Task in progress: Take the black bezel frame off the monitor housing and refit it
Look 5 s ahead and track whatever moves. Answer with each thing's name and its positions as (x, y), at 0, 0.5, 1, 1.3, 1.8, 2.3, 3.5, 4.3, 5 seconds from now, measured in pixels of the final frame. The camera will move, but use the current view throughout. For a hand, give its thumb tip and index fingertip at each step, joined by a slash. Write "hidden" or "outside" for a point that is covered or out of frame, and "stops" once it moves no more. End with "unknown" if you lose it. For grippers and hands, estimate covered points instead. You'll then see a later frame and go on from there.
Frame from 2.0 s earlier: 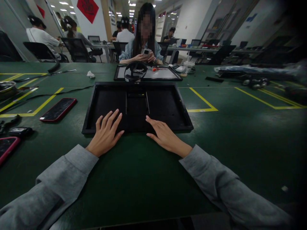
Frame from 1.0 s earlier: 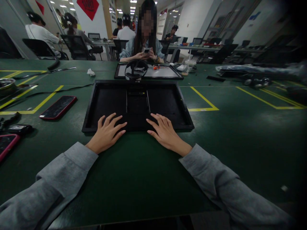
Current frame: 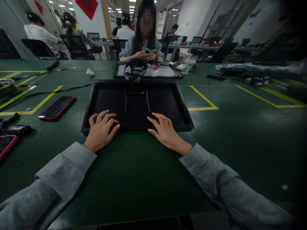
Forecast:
black rectangular bezel frame: (137, 103) (137, 104) (134, 93) (136, 99) (136, 103) (136, 103) (243, 126) (139, 106) (139, 102)
black monitor housing: (137, 105) (137, 105) (137, 105) (137, 105) (137, 105) (136, 104) (241, 128) (139, 107) (139, 105)
left hand: (118, 125)/(120, 122) (91, 113)/(87, 107) (85, 105)/(79, 99) (88, 108)/(84, 104) (90, 112)/(87, 107) unknown
right hand: (149, 130)/(147, 118) (182, 112)/(188, 105) (189, 107)/(193, 95) (187, 108)/(189, 100) (183, 112)/(185, 102) (188, 108)/(189, 100) (181, 108)/(180, 103) (186, 113)/(191, 105) (187, 108)/(189, 102)

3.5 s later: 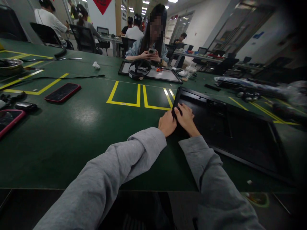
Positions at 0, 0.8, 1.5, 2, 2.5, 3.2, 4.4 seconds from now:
black rectangular bezel frame: (223, 128) (138, 102) (139, 98) stops
black monitor housing: (221, 128) (139, 103) (139, 100) stops
right hand: (175, 108)/(175, 104) (180, 113)/(185, 107) (181, 109)/(183, 104) (180, 112)/(182, 106) (183, 110)/(184, 105) stops

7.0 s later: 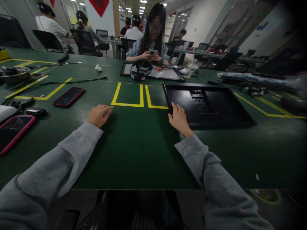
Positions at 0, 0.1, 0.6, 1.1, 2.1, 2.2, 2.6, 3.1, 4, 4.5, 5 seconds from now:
black rectangular bezel frame: (204, 103) (205, 102) (211, 99) (220, 99) (217, 104) (216, 104) (198, 108) (163, 116) (157, 125) (155, 123) (147, 108)
black monitor housing: (202, 104) (204, 103) (207, 102) (207, 102) (208, 104) (207, 104) (185, 107) (153, 111) (143, 109) stops
left hand: (111, 110)/(114, 108) (107, 109)/(110, 107) (110, 112)/(113, 109) (110, 113)/(114, 111) (110, 114)/(115, 111) (111, 114)/(115, 111) (115, 113)/(118, 112) (112, 109)/(109, 101) (98, 104)/(98, 98) (114, 122)/(110, 105) (106, 112)/(103, 99)
right hand: (169, 114)/(172, 104) (175, 113)/(179, 104) (186, 107)/(190, 108) (193, 107)/(197, 108) (183, 114)/(182, 108) (181, 114)/(180, 109) (148, 117)/(147, 110) (114, 121)/(109, 114) (207, 123)/(212, 121) (211, 119)/(210, 115) (199, 110)/(198, 107)

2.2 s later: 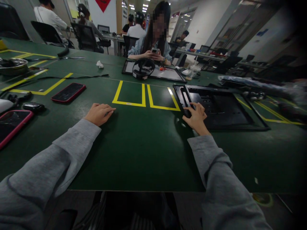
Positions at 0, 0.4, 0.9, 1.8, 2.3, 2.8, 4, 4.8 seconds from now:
black rectangular bezel frame: (220, 107) (203, 110) (167, 117) (158, 125) (158, 124) (150, 108) (145, 108) (145, 107)
black monitor housing: (210, 106) (189, 108) (157, 111) (145, 109) stops
left hand: (112, 112)/(117, 110) (117, 112)/(120, 110) (114, 107)/(111, 99) (100, 101)/(100, 96) (116, 121)/(112, 103) (108, 111)/(105, 97) (105, 104)/(101, 95) (100, 105)/(97, 97)
right hand: (184, 115)/(182, 110) (151, 117)/(149, 110) (116, 120)/(112, 112) (209, 125)/(214, 123) (214, 122)/(212, 118) (202, 112)/(201, 108) (192, 113)/(193, 108) (190, 118)/(194, 109)

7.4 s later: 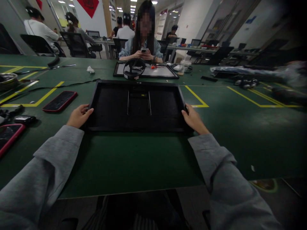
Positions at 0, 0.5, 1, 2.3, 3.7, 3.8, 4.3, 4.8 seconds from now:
black rectangular bezel frame: (138, 105) (137, 104) (138, 102) (137, 101) (138, 102) (142, 102) (177, 102) (191, 97)
black monitor housing: (139, 106) (138, 105) (138, 104) (138, 104) (139, 104) (142, 103) (176, 103) (190, 98)
left hand: (94, 110)/(90, 106) (94, 111)/(90, 106) (95, 110)/(91, 105) (91, 107)/(90, 101) (92, 109)/(92, 104) (96, 109)/(96, 104) (128, 111)/(132, 107) (113, 115)/(116, 111)
right hand: (181, 109)/(183, 103) (181, 113)/(177, 108) unknown

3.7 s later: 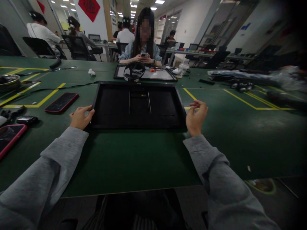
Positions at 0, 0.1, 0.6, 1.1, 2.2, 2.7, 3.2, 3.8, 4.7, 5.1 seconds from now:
black rectangular bezel frame: (139, 104) (142, 104) (176, 104) (189, 99) (172, 103) (145, 106) (140, 106) (141, 95) (140, 104) (140, 105)
black monitor housing: (139, 105) (143, 105) (175, 105) (189, 101) (171, 103) (145, 107) (141, 107) stops
left hand: (94, 110)/(94, 106) (98, 110)/(97, 105) (128, 112)/(133, 109) (113, 116)/(117, 112) (115, 114)/(118, 109) (105, 108)/(101, 100) (99, 107)/(96, 102) (93, 105)/(87, 94) (98, 110)/(96, 103) (100, 112)/(96, 103)
right hand: (193, 108)/(193, 100) (186, 108)/(184, 100) (136, 122)/(134, 111) (160, 116)/(157, 107) (135, 119)/(133, 109) (149, 115)/(147, 105) (184, 113)/(184, 105) (192, 108)/(193, 96) (184, 113)/(185, 103) (183, 114)/(185, 104)

